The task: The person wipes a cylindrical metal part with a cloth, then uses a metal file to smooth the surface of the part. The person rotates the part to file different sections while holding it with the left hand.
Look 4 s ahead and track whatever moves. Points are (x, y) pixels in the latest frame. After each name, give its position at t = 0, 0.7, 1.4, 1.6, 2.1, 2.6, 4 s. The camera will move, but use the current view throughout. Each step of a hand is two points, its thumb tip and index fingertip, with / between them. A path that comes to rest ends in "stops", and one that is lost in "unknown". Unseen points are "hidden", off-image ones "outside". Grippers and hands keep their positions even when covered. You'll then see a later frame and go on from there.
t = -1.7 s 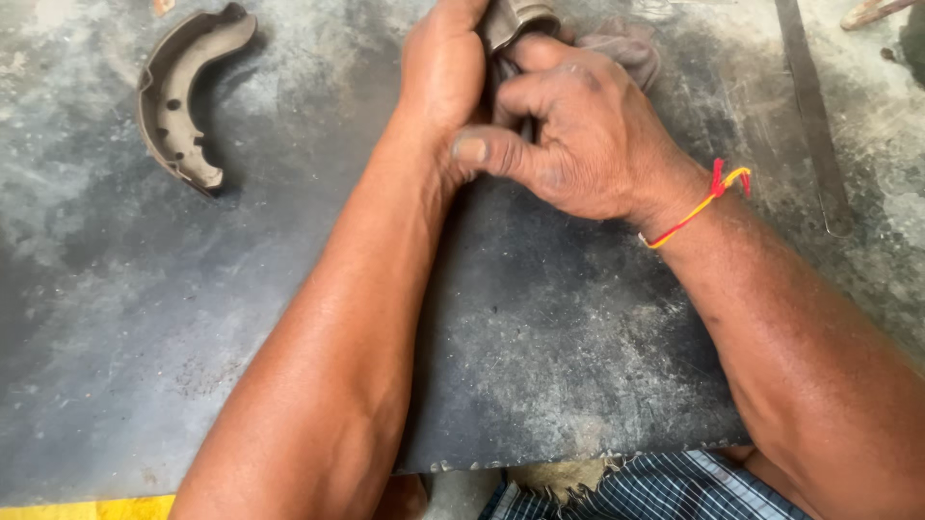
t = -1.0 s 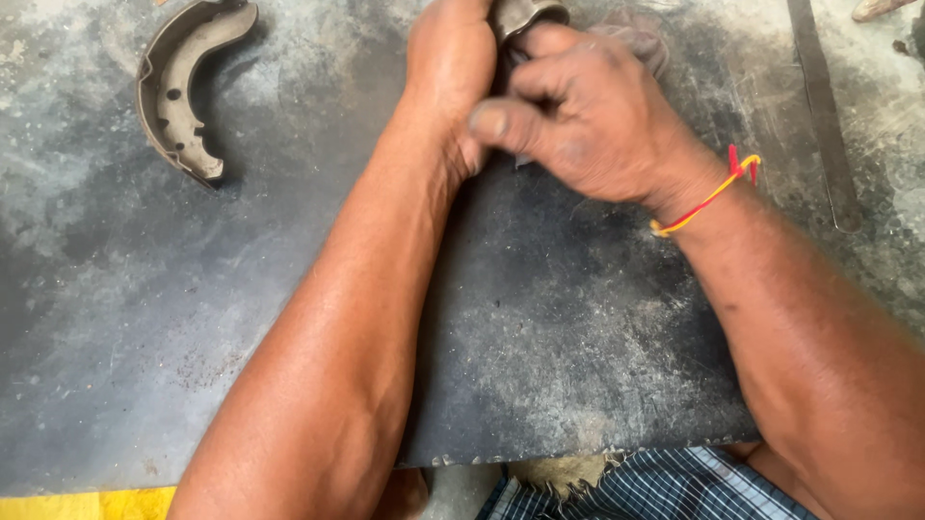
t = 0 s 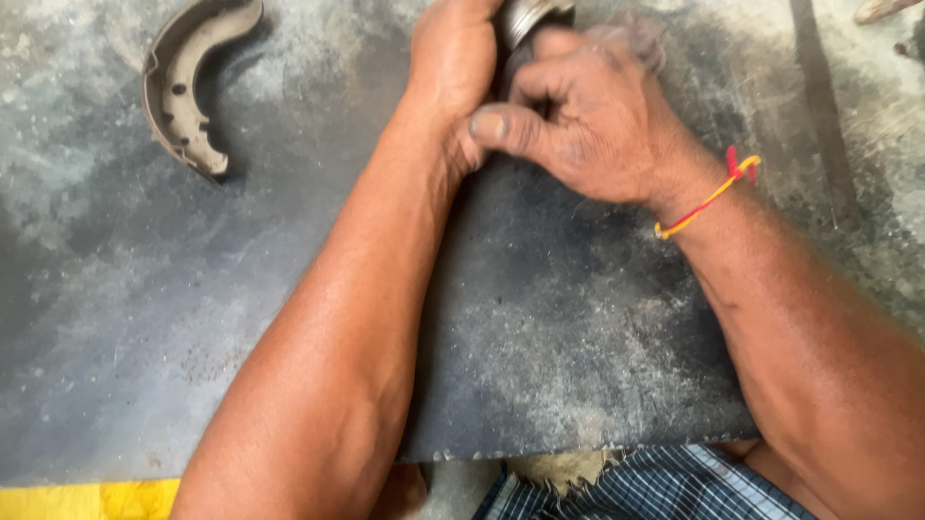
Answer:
cylindrical metal part: (528, 12) (522, 17) (519, 32) (517, 28) hidden hidden hidden
purple-grey cloth: (624, 43) (522, 125) (509, 96) (530, 105) (510, 67) (529, 82) (521, 50)
left hand: outside outside outside outside/(538, 6) outside/(544, 14) outside outside/(531, 5)
right hand: (474, 135)/(524, 121) (545, 64)/(530, 109) (464, 176)/(516, 138) (649, 8)/(549, 100) (462, 161)/(526, 139) (640, 68)/(573, 127) (533, 75)/(522, 108)

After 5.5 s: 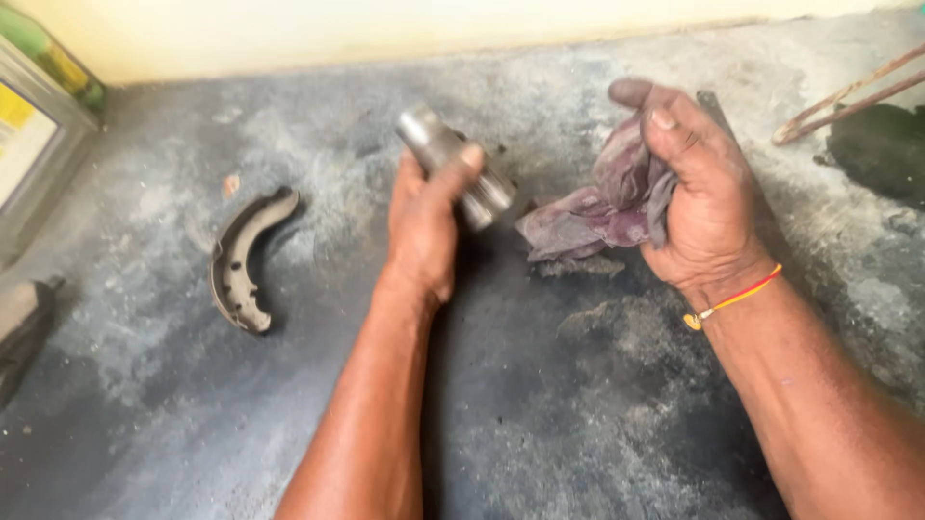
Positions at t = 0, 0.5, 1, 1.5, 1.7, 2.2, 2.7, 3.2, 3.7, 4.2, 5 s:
cylindrical metal part: (454, 168) (359, 129) (496, 168) (530, 203) (532, 203) (536, 204) (496, 183) (494, 196) (486, 180) (478, 176) (485, 184)
purple-grey cloth: (604, 205) (558, 202) (600, 170) (585, 160) (520, 172) (621, 155) (581, 163) (563, 174) (599, 189) (551, 181) (554, 241)
left hand: (477, 157)/(445, 134) (370, 107)/(352, 93) (543, 179)/(502, 135) (576, 251)/(547, 101) (559, 218)/(552, 158) (537, 230)/(555, 184) (475, 198)/(511, 147) (486, 210)/(510, 175) (478, 201)/(500, 156) (488, 199)/(495, 155) (497, 200)/(500, 164)
right hand: (657, 112)/(620, 99) (521, 212)/(551, 163) (617, 133)/(609, 103) (617, 132)/(587, 87) (505, 204)/(495, 147) (679, 92)/(677, 71) (575, 163)/(585, 112) (574, 168)/(599, 112) (613, 124)/(624, 100) (519, 276)/(528, 254) (551, 171)/(549, 155)

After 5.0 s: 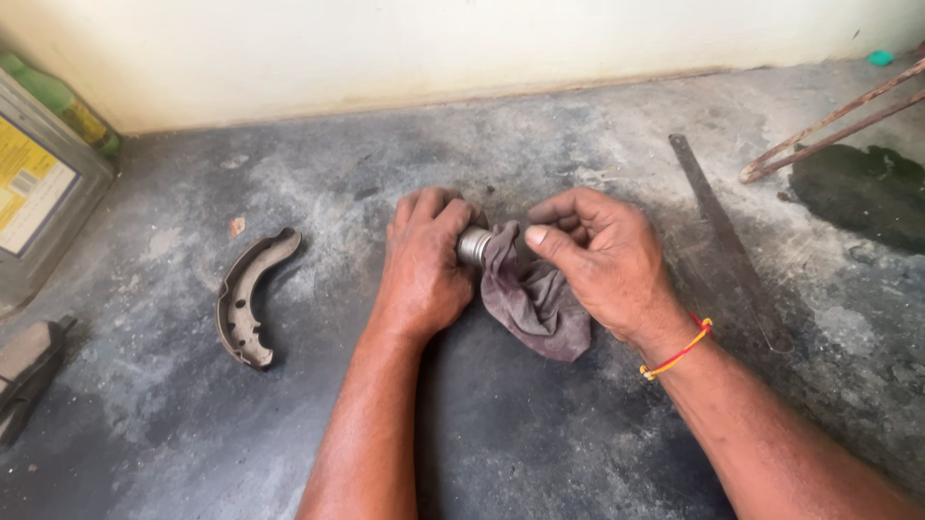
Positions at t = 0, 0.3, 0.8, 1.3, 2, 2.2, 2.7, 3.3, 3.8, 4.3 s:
cylindrical metal part: (468, 244) (466, 245) (464, 241) (466, 243) (468, 243) (468, 245) (490, 251) (494, 230) (469, 227) (446, 230)
purple-grey cloth: (532, 296) (523, 299) (506, 290) (522, 298) (557, 243) (559, 245) (562, 251) (543, 305) (522, 303) (541, 281)
left hand: (480, 258)/(481, 226) (484, 255)/(482, 228) (473, 258)/(478, 221) (471, 256)/(478, 221) (469, 264)/(479, 229) (469, 266)/(482, 230) (491, 262)/(497, 231) (491, 262)/(486, 177) (436, 190)/(425, 194) (427, 193)/(402, 172)
right hand: (526, 234)/(524, 218) (517, 252)/(519, 250) (506, 259)/(517, 257) (525, 242)/(525, 237) (449, 410)/(521, 369) (449, 420)/(516, 372) (455, 426)/(517, 373) (701, 147)/(608, 216) (664, 188)/(571, 278) (603, 219)/(535, 297)

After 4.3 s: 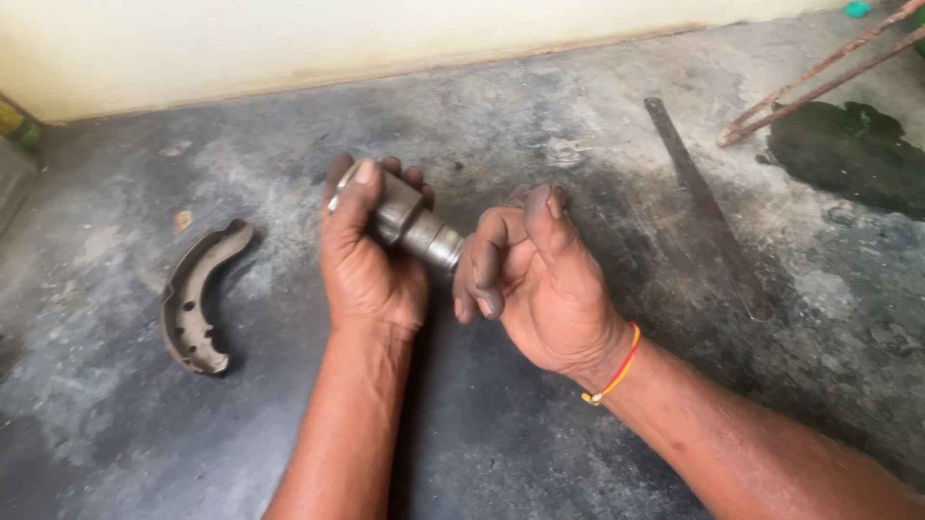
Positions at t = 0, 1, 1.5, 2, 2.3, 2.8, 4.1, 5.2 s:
cylindrical metal part: (399, 214) (372, 210) (371, 217) (377, 208) (398, 201) (413, 203) (455, 230) (444, 259)
purple-grey cloth: (482, 269) (520, 215) (508, 220) (504, 263) (415, 237) (451, 237) (501, 317) (521, 243)
left hand: (371, 173)/(346, 152) (334, 161)/(372, 180) (316, 165)/(365, 173) (321, 164)/(365, 167) (346, 171)/(399, 178) (346, 176)/(404, 160) (465, 210)/(439, 168) (448, 207)/(442, 194)
right hand: (562, 192)/(495, 284) (532, 205)/(465, 295) (421, 288)/(437, 257) (512, 192)/(508, 185) (447, 269)/(454, 259) (446, 237)/(467, 203) (479, 266)/(496, 134) (564, 177)/(577, 148)

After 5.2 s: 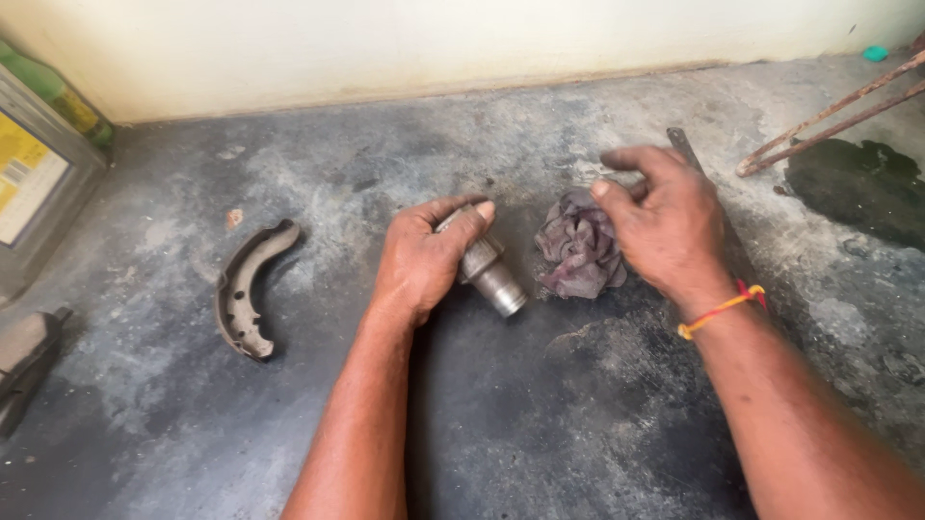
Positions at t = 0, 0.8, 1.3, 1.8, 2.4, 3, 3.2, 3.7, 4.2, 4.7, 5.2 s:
long flat metal file: (731, 235) (716, 238) (640, 156) (680, 141) (679, 205) (692, 206) (696, 242) (646, 402) (647, 404) (639, 413) (638, 415)
left hand: (491, 212)/(483, 202) (495, 225)/(488, 220) (496, 226)/(491, 224) (496, 218)/(484, 221) (488, 214)/(483, 218) (491, 216)/(483, 219) (493, 216)/(482, 216) (493, 218)/(484, 219) (494, 218)/(484, 219) (491, 222)/(485, 222) (488, 218)/(494, 209)
right hand: (599, 193)/(611, 168) (731, 281)/(758, 275) (645, 264)/(632, 252) (540, 244)/(562, 217) (551, 248)/(564, 231) (534, 269)/(549, 238) (535, 288)/(544, 271) (527, 328)/(527, 314) (526, 326)/(533, 318) (517, 329)/(520, 321) (518, 331)/(519, 320)

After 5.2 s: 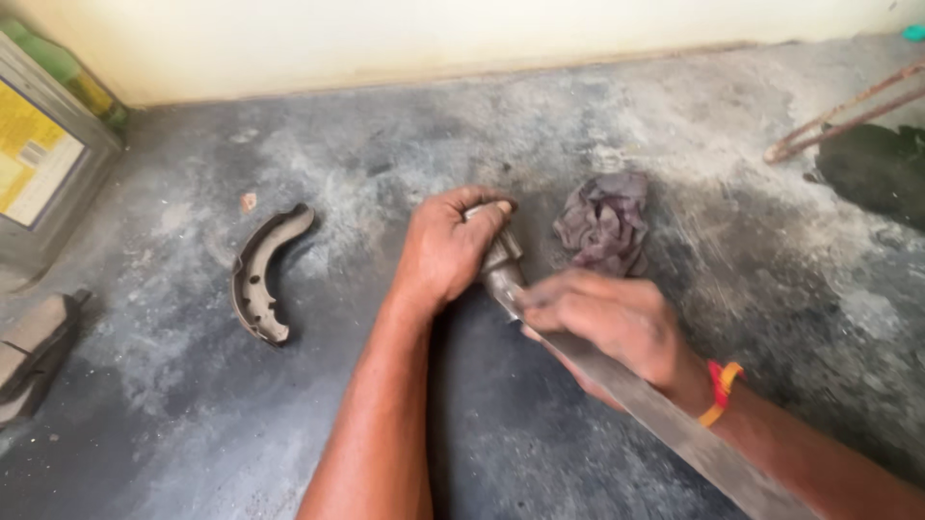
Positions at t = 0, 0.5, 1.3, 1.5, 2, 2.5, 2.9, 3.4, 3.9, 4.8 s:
long flat metal file: (665, 419) (663, 418) (652, 420) (642, 419) (627, 419) (610, 420) (627, 417) (624, 417) (621, 415) (641, 414)
left hand: (502, 207)/(508, 198) (495, 204)/(506, 204) (492, 204)/(507, 202) (494, 205)/(509, 204) (496, 204)/(510, 202) (491, 202)/(505, 200) (486, 205)/(508, 198) (501, 205)/(511, 199) (510, 208)/(510, 197) (480, 218)/(499, 212)

